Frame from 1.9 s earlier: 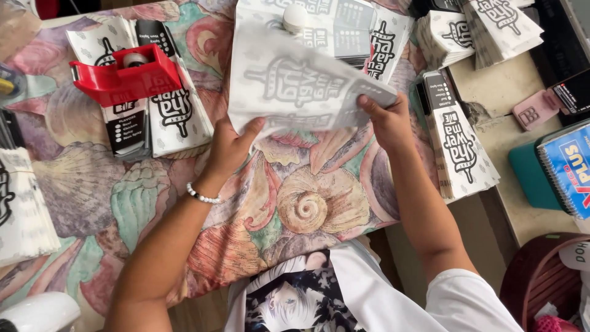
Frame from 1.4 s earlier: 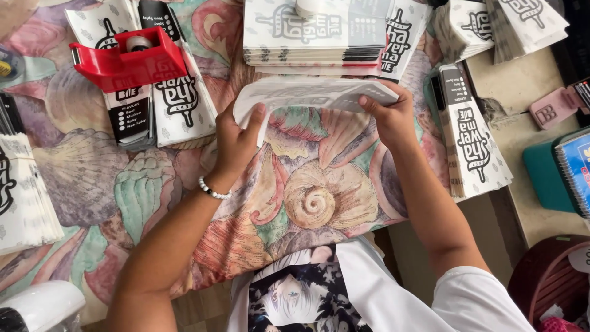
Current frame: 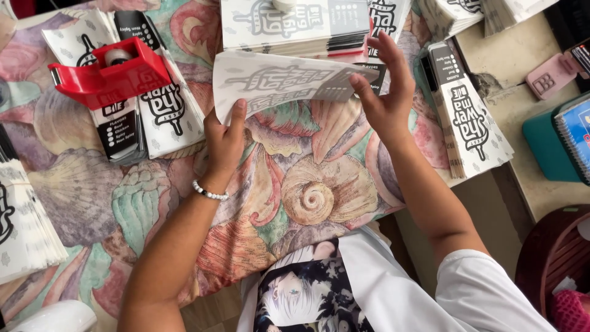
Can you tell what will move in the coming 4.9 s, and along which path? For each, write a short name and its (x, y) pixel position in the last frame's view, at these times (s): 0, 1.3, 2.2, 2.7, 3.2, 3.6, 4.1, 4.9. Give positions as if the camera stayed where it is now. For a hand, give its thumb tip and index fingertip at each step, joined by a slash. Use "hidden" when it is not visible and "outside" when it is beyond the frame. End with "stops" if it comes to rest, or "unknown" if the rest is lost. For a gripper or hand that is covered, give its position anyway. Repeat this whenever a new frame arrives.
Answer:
printed shawarma paper wrapper: (288, 83) (313, 170) (309, 170) (307, 169) (299, 130) (311, 97) (335, 100) (333, 95)
left hand: (242, 104)/(243, 88) (243, 155)/(228, 126) (251, 131)/(255, 131) (263, 132)/(255, 130) (270, 159)/(264, 135) (264, 124)/(266, 106) (283, 113)/(284, 97) (285, 112)/(289, 102)
right hand: (352, 74)/(381, 34) (313, 122)/(307, 117) (313, 119)/(320, 125) (317, 117)/(306, 117) (345, 92)/(334, 82) (395, 118)/(408, 49) (386, 103)/(391, 90) (398, 87)/(411, 53)

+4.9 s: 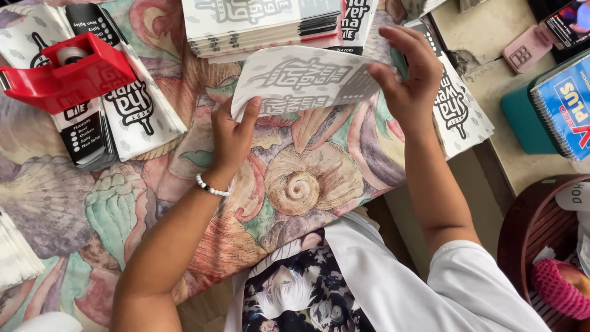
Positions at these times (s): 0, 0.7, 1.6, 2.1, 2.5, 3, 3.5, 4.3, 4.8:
printed shawarma paper wrapper: (304, 81) (303, 119) (310, 153) (310, 156) (309, 157) (305, 156) (311, 158) stops
left hand: (257, 102)/(260, 91) (264, 142)/(267, 162) (268, 107)/(267, 105) (261, 105)/(264, 112) (269, 106)/(267, 111) (247, 104)/(231, 115) (276, 129)/(287, 107) (279, 129)/(293, 108) (281, 125)/(312, 109)
right hand: (370, 67)/(381, 31) (335, 68)/(335, 73) (314, 107)/(312, 107) (319, 111)/(309, 112) (322, 112)/(291, 108) (316, 112)/(281, 106) (329, 112)/(304, 112) (364, 117)/(334, 109) (361, 116)/(328, 111)

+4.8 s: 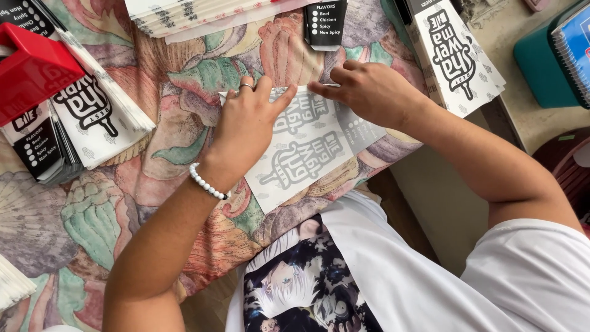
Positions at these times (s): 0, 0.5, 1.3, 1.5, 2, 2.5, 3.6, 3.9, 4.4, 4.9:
printed shawarma paper wrapper: (300, 143) (302, 141) (294, 140) (297, 140) (294, 140) (293, 140) (287, 139) (288, 139) (289, 143) (294, 140)
left hand: (258, 110)/(292, 87) (258, 110)/(291, 88) (262, 107)/(288, 89) (257, 110)/(280, 90) (253, 113)/(264, 91) (253, 111)/(267, 89) (248, 109)/(259, 87) (247, 110)/(252, 90) (251, 112)/(264, 91) (253, 114)/(260, 89)
right hand: (349, 89)/(311, 87) (360, 92)/(353, 84) (310, 106)/(303, 98) (359, 103)/(355, 101) (300, 107)/(297, 100) (343, 103)/(340, 94) (273, 109)/(276, 101) (306, 106)/(310, 106) (286, 116)/(289, 109) (349, 102)/(352, 90)

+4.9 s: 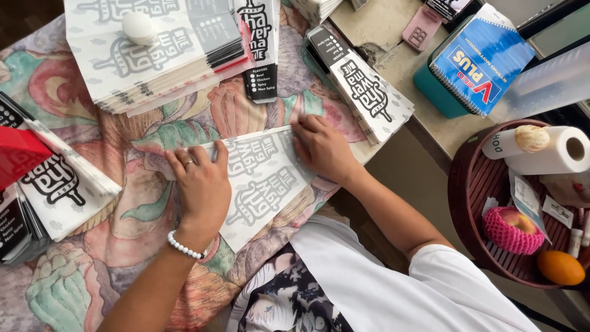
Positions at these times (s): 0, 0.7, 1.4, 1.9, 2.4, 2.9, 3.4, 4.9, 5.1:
printed shawarma paper wrapper: (254, 180) (256, 178) (256, 173) (256, 176) (260, 181) (257, 182) (279, 147) (252, 147) (259, 153)
left hand: (213, 164)/(217, 142) (224, 161)/(232, 138) (240, 156)/(235, 134) (242, 155)/(238, 138) (246, 158)/(239, 141) (262, 163)/(253, 133) (254, 131)/(249, 129) (181, 172)/(183, 168) (200, 182)/(201, 177)
right hand: (294, 141)/(295, 131) (295, 135)/(293, 125) (292, 129)/(291, 117) (295, 132)/(293, 123) (258, 165)/(256, 141) (289, 140)/(296, 125) (340, 133)/(351, 90) (241, 181)/(246, 185) (247, 214)/(239, 206)

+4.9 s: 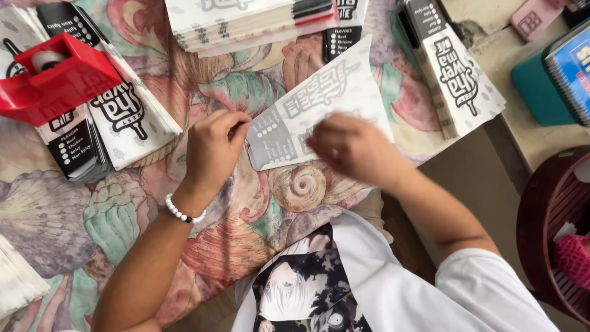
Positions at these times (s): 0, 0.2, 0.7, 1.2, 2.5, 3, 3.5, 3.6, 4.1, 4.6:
printed shawarma paper wrapper: (323, 113) (330, 120) (331, 131) (321, 135) (326, 132) (326, 130) (328, 132) stops
left hand: (245, 124)/(248, 120) (260, 139)/(263, 134) (272, 169)/(272, 165) (265, 166)/(267, 167) (263, 166)/(276, 167) (264, 167)/(276, 166) (271, 170)/(277, 169) (268, 172)/(276, 171) (274, 173)/(295, 159) (259, 175)/(297, 152)
right hand: (310, 145)/(314, 151) (305, 183)/(299, 172) (309, 184)/(308, 181) (293, 160)/(295, 158) (364, 145)/(357, 145) (370, 144)/(362, 145) (377, 147)/(367, 145) (380, 148)/(367, 147) (320, 156)/(317, 158) (366, 151)/(359, 145)

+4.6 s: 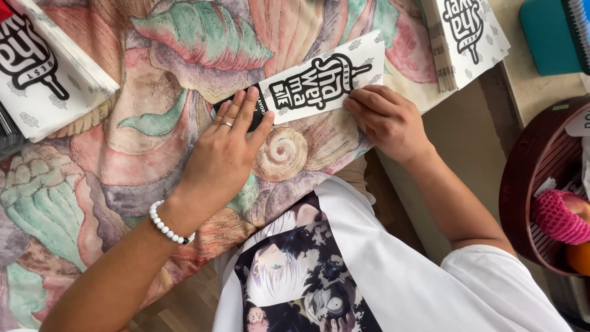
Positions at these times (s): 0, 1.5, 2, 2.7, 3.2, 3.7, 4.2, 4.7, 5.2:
printed shawarma paper wrapper: (309, 88) (300, 86) (305, 86) (300, 85) (306, 83) (317, 96) (279, 129) (293, 145) (341, 162)
left hand: (228, 141)/(272, 110) (258, 140)/(290, 110) (242, 134)/(271, 107) (258, 133)/(283, 115) (243, 118)/(247, 120) (280, 90)/(278, 87) (212, 138)/(202, 150) (204, 159)/(205, 167) (273, 161)/(230, 183)
right hand: (353, 108)/(346, 100) (339, 97)/(324, 95) (372, 98)/(364, 98) (298, 109)/(267, 79) (389, 53)/(358, 28) (318, 76)/(322, 33) (428, 54)/(430, 53) (394, 118)/(393, 116) (342, 143)/(345, 145)

